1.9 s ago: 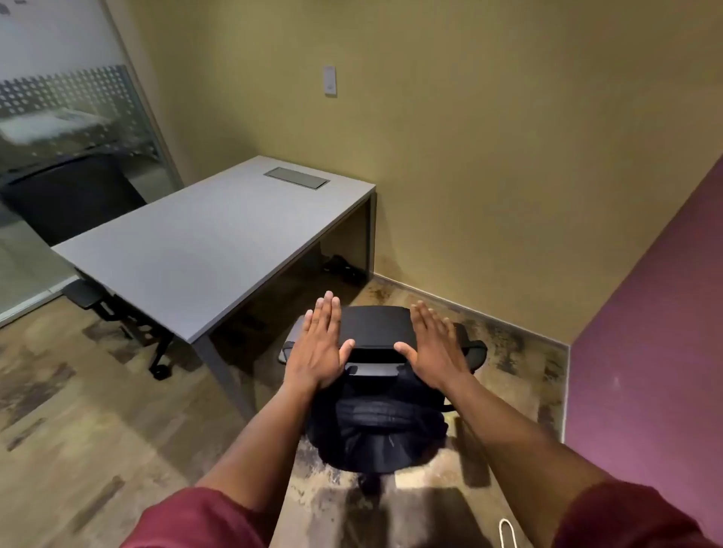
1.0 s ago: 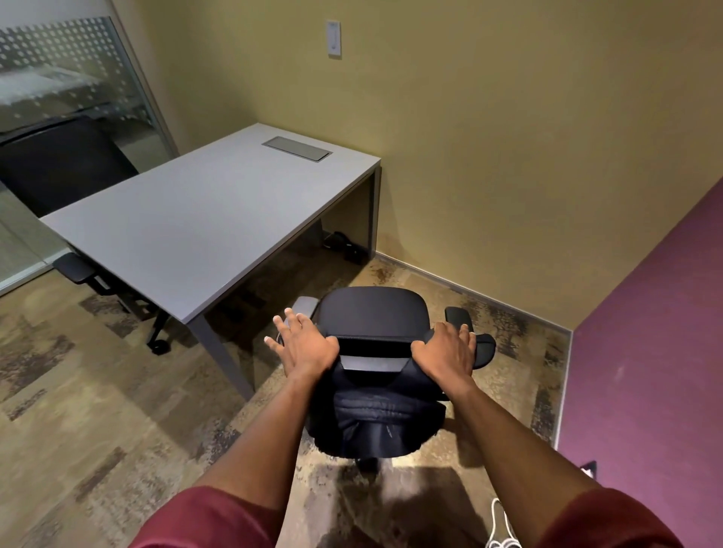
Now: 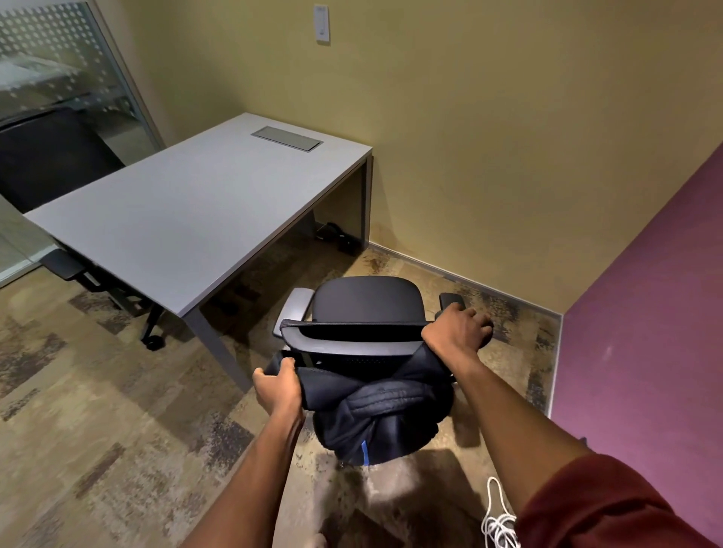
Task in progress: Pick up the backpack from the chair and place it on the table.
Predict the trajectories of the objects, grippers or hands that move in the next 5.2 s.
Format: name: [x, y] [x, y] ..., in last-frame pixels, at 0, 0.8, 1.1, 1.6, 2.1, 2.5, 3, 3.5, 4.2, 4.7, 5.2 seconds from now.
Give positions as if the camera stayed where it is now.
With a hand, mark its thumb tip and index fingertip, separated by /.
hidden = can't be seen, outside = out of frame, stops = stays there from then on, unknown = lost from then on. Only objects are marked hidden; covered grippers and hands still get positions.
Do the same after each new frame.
black backpack with blue stripe: [376, 416] [412, 425] [436, 439] [542, 443] [596, 369] [618, 332] [580, 280] [539, 217] [510, 181] [516, 159] [487, 142]
left hand: [292, 360]/[277, 371] [360, 368]/[331, 367] [376, 362]/[350, 357] [509, 425]/[492, 376] [570, 312]/[581, 302] [604, 252]/[623, 246] [566, 200]/[573, 190] [516, 162]/[527, 153] [484, 137]/[490, 130] [487, 130]/[479, 122] [466, 126]/[455, 122]
right hand: [436, 335]/[459, 319] [475, 331]/[499, 348] [499, 343]/[518, 358] [571, 306]/[586, 319] outside [659, 287]/[680, 243] [625, 211]/[630, 199] [565, 169]/[569, 160] [522, 138]/[521, 132] [511, 120]/[513, 117] [480, 107]/[477, 104]

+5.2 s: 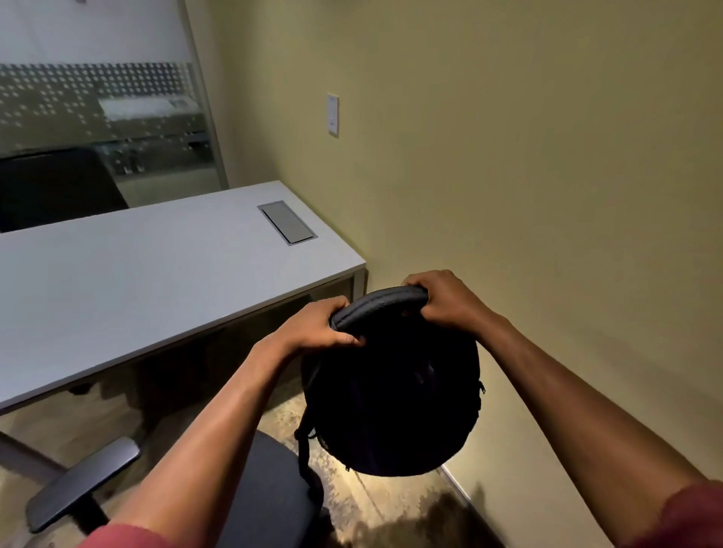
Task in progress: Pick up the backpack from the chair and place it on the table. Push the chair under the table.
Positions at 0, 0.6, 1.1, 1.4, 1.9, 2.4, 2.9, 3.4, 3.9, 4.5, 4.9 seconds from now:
black backpack with blue stripe: [392, 384] [347, 311] [329, 266] [329, 232] [313, 195] [328, 199] stops
left hand: [362, 340]/[350, 323] [331, 246]/[327, 252] [313, 205]/[318, 201] [318, 163]/[322, 161] [339, 171]/[319, 146] [341, 184]/[326, 173] [351, 188]/[330, 175] [333, 192]/[310, 180] [295, 228]/[267, 212] [284, 292]/[244, 271] [274, 353]/[228, 328]
right hand: [409, 310]/[404, 303] [364, 224]/[368, 208] [306, 182]/[316, 183] [314, 144]/[318, 144] [327, 140]/[325, 135] [338, 135]/[340, 129] [338, 143]/[344, 125] [333, 138]/[344, 123] [324, 183]/[332, 166] [322, 260]/[329, 240] [323, 311]/[328, 287]

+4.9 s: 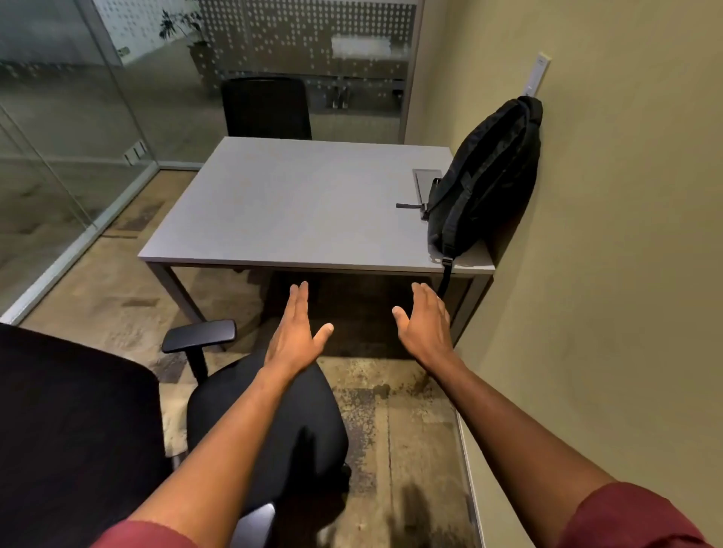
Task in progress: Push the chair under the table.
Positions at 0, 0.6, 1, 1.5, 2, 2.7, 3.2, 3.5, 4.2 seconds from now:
black wheeled office chair: [232, 441] [232, 441] [232, 441] [232, 441] [38, 470] outside outside outside outside
left hand: [330, 324]/[302, 282] [192, 366]/[163, 319] [102, 391]/[82, 340] [43, 404]/[28, 355] outside/[18, 359] outside outside outside outside/[12, 445]
right hand: [396, 307]/[416, 284] [293, 350]/[321, 325] [221, 392]/[257, 363] [155, 411]/[195, 379] [33, 431]/[90, 405] outside outside outside outside/[31, 492]

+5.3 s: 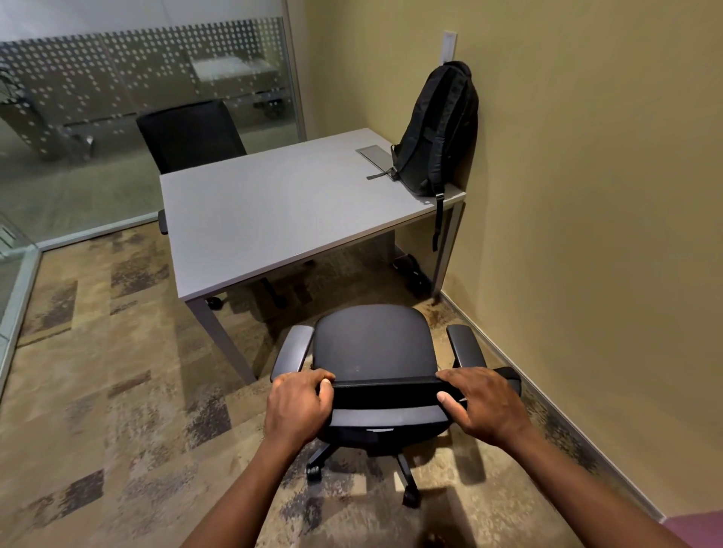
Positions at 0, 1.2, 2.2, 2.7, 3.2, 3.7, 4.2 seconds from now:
black wheeled office chair: [378, 379] [400, 290] [372, 240] [365, 229] [360, 224] stops
left hand: [326, 377]/[332, 375] [370, 284]/[374, 293] [332, 228]/[339, 235] [317, 219]/[321, 224] [315, 211]/[318, 218] [326, 206]/[330, 220] [327, 209]/[326, 215]
right hand: [441, 390]/[441, 375] [455, 270]/[449, 267] [403, 213]/[398, 212] [387, 201]/[383, 201] [383, 195]/[381, 197] [380, 196]/[376, 197] [375, 195]/[373, 198]

